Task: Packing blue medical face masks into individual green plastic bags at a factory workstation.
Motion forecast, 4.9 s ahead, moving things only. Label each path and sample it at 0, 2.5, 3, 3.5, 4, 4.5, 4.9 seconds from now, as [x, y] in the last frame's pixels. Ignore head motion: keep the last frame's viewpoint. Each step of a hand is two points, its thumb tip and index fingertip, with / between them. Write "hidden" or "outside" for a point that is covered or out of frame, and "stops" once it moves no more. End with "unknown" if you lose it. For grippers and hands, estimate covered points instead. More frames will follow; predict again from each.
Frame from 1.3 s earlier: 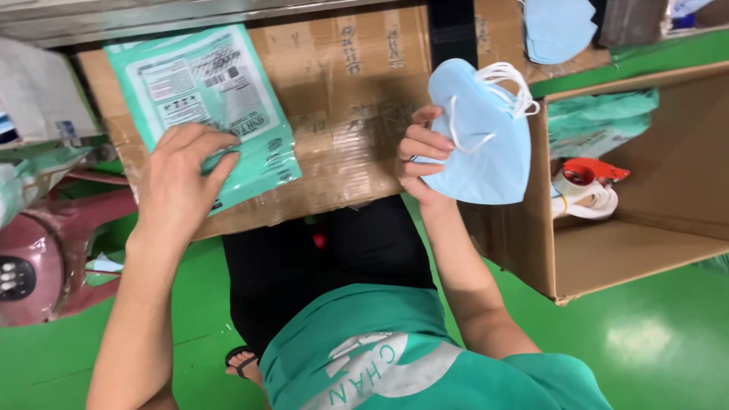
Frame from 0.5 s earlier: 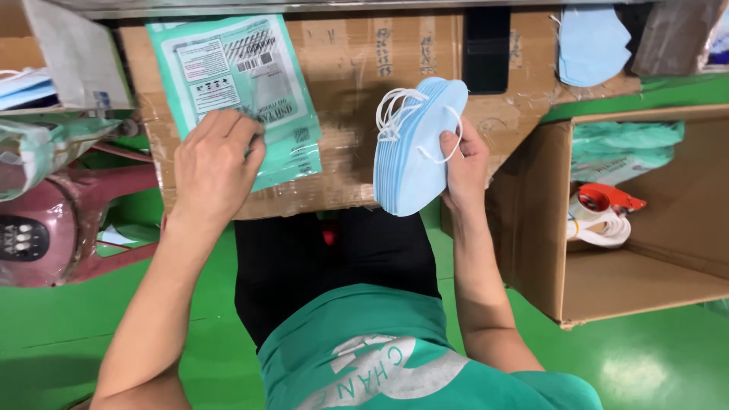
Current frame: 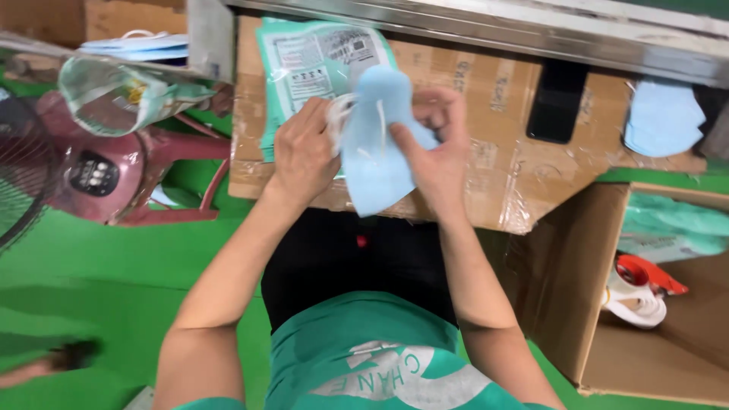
green plastic mask bag: [330, 77] [468, 153] [460, 165] [481, 173] [448, 140] outside outside
stack of blue face masks: hidden outside outside outside outside outside [460, 5]
left hand: [342, 125]/[344, 114] [406, 241]/[391, 226] [411, 236]/[406, 222] [430, 252]/[412, 249] [364, 146]/[373, 134] outside [451, 50]/[488, 9]

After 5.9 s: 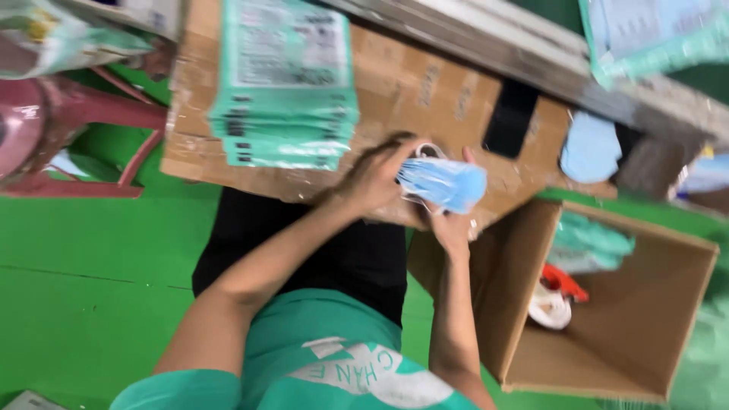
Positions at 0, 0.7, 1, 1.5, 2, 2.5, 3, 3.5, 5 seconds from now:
stack of blue face masks: [442, 182] [432, 145] [422, 138] [372, 131] [425, 152] [407, 151] [405, 134] [395, 193] hidden
green plastic mask bag: [287, 55] [294, 56] [299, 50] [320, 66] [412, 86] [377, 97] [437, 127] [447, 208] outside
green plastic mask bag: hidden hidden hidden hidden [299, 66] [299, 66] [299, 66] [299, 66] [295, 40]
left hand: [417, 189]/[425, 137] [305, 107]/[296, 106] [296, 85]/[299, 87] [340, 117]/[345, 103] [409, 184]/[420, 174] [407, 161]/[398, 138] [437, 251]/[445, 234] [419, 194]/[430, 178] [253, 60]/outside
right hand: [417, 199]/[467, 158] [456, 150]/[452, 123] [442, 145]/[437, 113] [392, 131]/[411, 103] [441, 154]/[455, 143] [442, 170]/[452, 153] [460, 184]/[467, 171] [502, 206]/[521, 194] [428, 91]/[433, 57]

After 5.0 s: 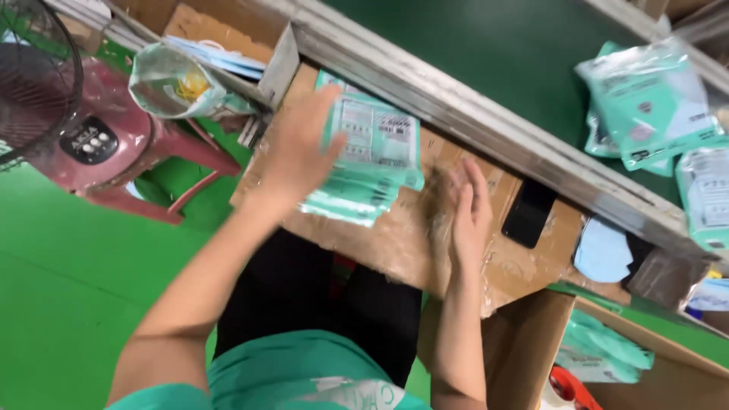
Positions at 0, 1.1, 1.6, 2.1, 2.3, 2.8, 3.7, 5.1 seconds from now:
stack of blue face masks: hidden outside [502, 224] [464, 252] [463, 257] [473, 248] [391, 227] [502, 214]
green plastic mask bag: [370, 134] [362, 145] [362, 145] [362, 145] [362, 145] [362, 145] [370, 163] [461, 208]
left hand: [341, 142]/[334, 94] [395, 10]/outside [500, 254]/[524, 243] [446, 278]/[448, 208] [448, 285]/[453, 219] [429, 253]/[443, 220] [372, 198]/[376, 188] [452, 267]/[453, 251]
right hand: [464, 185]/[470, 163] [421, 185]/[414, 169] [503, 244]/[524, 224] [445, 271]/[502, 244] [435, 273]/[501, 245] [477, 263]/[486, 250] [409, 219]/[420, 198] [467, 259]/[466, 246]

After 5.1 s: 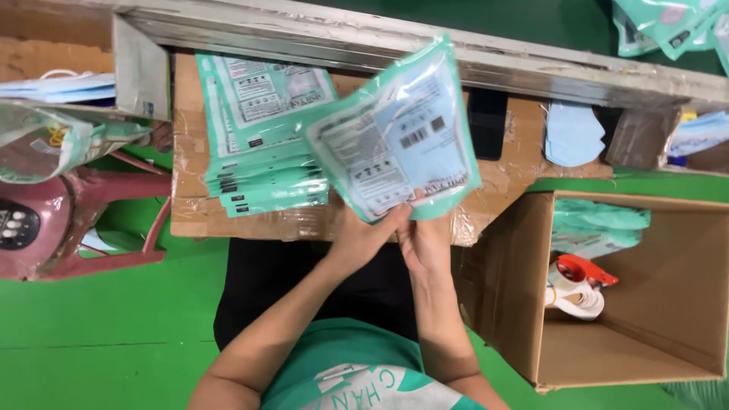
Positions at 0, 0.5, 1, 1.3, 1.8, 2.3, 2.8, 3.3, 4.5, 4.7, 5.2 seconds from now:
stack of blue face masks: [427, 137] [422, 166] [415, 203] [427, 208] hidden hidden hidden hidden hidden hidden hidden
green plastic mask bag: [396, 134] [438, 207] [434, 196] [438, 206] [432, 207] [430, 184] outside stops
small pile of blue face masks: [573, 134] [573, 134] [573, 134] [573, 134] [573, 134] [573, 134] [573, 134] [551, 143] [553, 142] stops
left hand: [402, 206]/[399, 188] [414, 219]/[417, 194] [365, 204]/[363, 190] [377, 206]/[375, 198] [389, 204]/[390, 203] [387, 194]/[378, 161] [387, 250]/[401, 208] [377, 247]/[396, 207] stops
right hand: [418, 189]/[415, 173] [424, 220]/[437, 213] [470, 197]/[467, 182] [475, 190]/[475, 190] [431, 209]/[434, 209] [427, 176]/[437, 158] [520, 114]/[514, 114] [557, 142]/[582, 124] [550, 127]/[597, 119] [547, 129]/[587, 116] [526, 141]/[590, 115]

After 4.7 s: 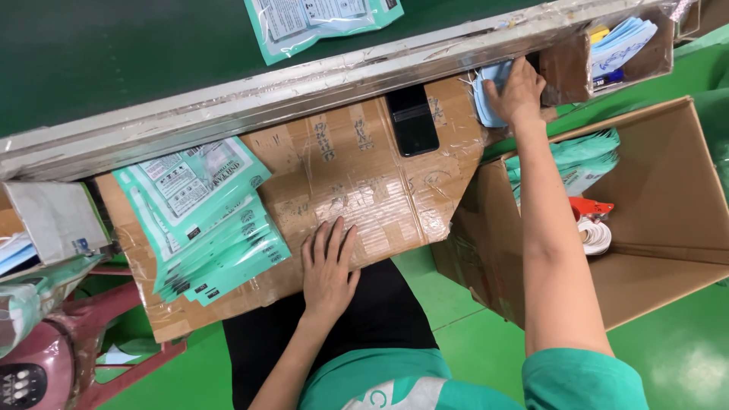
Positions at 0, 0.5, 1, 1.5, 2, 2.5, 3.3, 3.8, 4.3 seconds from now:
stack of blue face masks: hidden hidden outside outside [212, 81] [357, 200] [363, 179] [350, 172] [294, 205]
green plastic mask bag: [196, 184] [196, 184] [196, 184] [196, 184] [196, 184] [196, 184] [196, 184] [189, 171] [203, 192]
left hand: [355, 268]/[352, 227] [356, 267]/[353, 226] [357, 271]/[349, 227] [86, 105]/outside [245, 114]/[243, 90] [346, 230]/[286, 168] [345, 204]/[307, 160] [202, 191]/[203, 189] [231, 224]/[226, 219]
right hand: [485, 84]/[519, 56] [467, 105]/[521, 54] [470, 112]/[511, 57] [425, 166]/[439, 122] [347, 171]/[348, 112] [358, 223]/[365, 154] [375, 194]/[374, 171] [367, 169]/[357, 149] [295, 196]/[291, 174]

